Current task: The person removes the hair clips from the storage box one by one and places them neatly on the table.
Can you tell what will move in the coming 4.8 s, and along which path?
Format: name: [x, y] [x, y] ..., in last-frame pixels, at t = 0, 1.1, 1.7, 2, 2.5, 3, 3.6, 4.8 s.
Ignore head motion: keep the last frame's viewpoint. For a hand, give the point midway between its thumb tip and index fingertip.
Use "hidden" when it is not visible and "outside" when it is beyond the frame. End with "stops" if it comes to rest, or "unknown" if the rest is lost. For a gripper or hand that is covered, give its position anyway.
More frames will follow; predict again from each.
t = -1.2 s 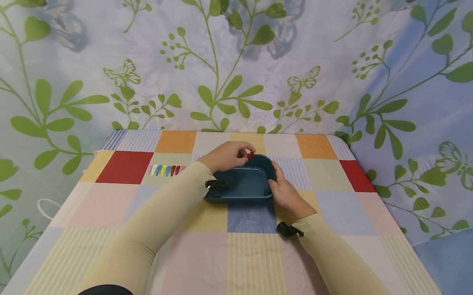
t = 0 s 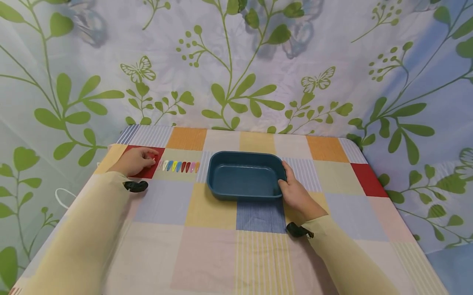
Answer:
left hand: [159, 159] [158, 163] [158, 163] [158, 164] [157, 163] [157, 162] [157, 162] [151, 153]

